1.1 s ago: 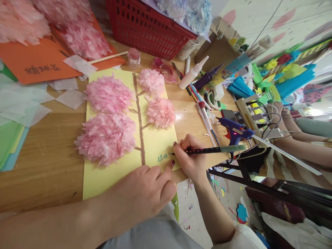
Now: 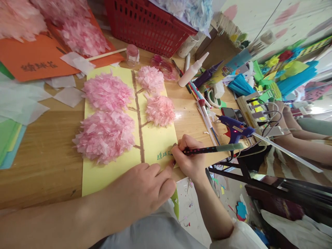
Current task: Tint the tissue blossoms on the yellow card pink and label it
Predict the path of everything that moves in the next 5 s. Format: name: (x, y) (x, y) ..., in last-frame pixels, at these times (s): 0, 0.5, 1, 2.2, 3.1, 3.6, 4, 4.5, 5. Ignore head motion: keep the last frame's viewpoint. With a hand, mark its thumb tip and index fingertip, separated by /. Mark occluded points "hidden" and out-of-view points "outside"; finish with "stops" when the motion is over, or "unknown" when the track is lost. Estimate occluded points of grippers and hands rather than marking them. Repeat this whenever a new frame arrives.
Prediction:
black patterned marker with teal end: (207, 150) (208, 146) (200, 148) (202, 147) (220, 149) (215, 146) (217, 148) (223, 154) (222, 157)
left hand: (152, 182)/(164, 189) (152, 183)/(162, 188) (153, 183)/(161, 189) (155, 183)/(164, 186) (175, 199)/(165, 189) unknown
right hand: (174, 149)/(186, 156) (173, 144)/(187, 154) (167, 142)/(179, 155) (167, 141)/(181, 154) (196, 133)/(197, 149) (196, 135)/(197, 151) (198, 138)/(197, 151) (210, 141)/(195, 147) (215, 141)/(194, 147)

